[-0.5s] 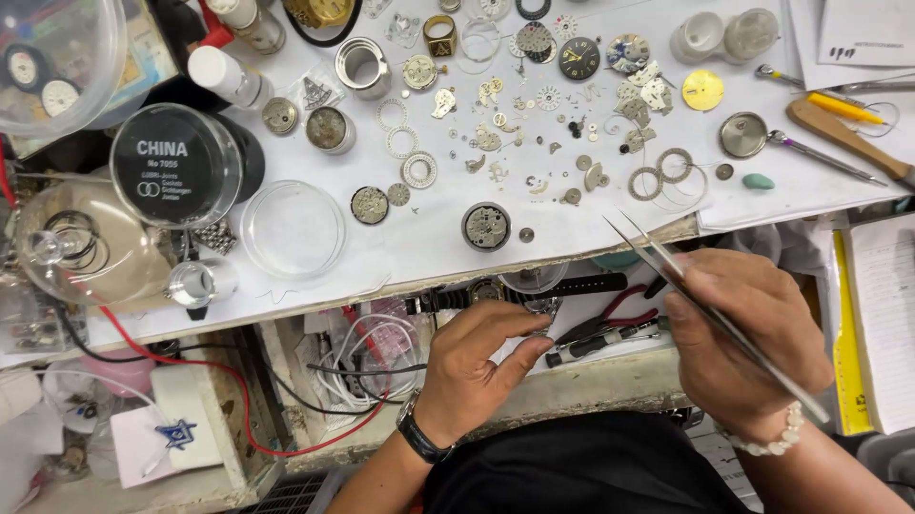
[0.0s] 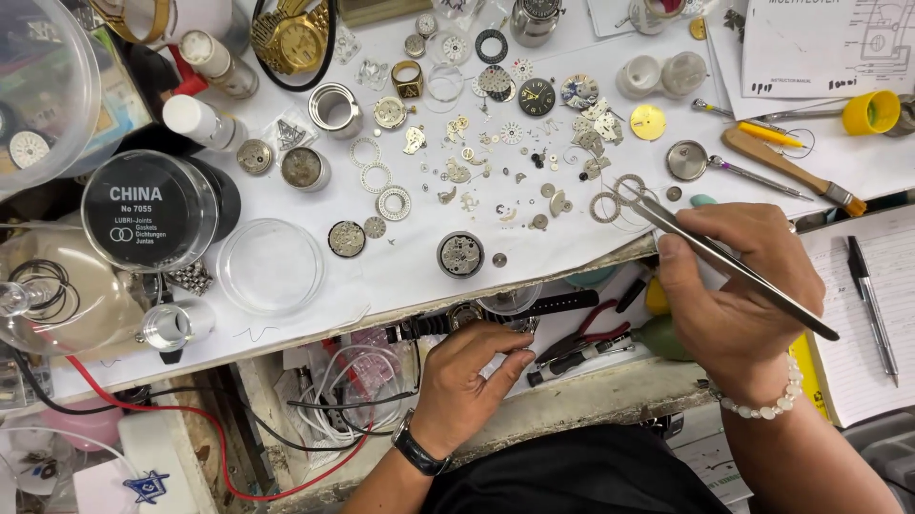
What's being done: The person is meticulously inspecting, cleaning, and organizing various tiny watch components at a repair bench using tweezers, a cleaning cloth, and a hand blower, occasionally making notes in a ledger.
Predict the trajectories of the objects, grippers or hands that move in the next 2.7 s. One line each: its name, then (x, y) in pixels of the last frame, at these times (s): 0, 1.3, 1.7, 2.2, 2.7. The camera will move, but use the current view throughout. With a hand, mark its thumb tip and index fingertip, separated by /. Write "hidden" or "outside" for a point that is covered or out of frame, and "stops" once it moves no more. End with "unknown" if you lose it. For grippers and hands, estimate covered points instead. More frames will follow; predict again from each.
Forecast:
metal tweezers: (726, 260) hidden (780, 209) (785, 189) hidden
tiny metal watch part: (528, 340) (515, 370) (496, 373) (507, 380) (506, 366)
precision screwdriver with purple band: (761, 180) (761, 180) (761, 180) (758, 161) hidden
left hand: (531, 358)/(530, 339) (510, 383)/(508, 360) (506, 400)/(487, 361) (507, 394)/(492, 363) (511, 380)/(485, 347)
right hand: (676, 231)/(691, 222) (850, 351)/(838, 287) (794, 222)/(802, 205) (784, 199)/(789, 176) (560, 388)/(563, 352)

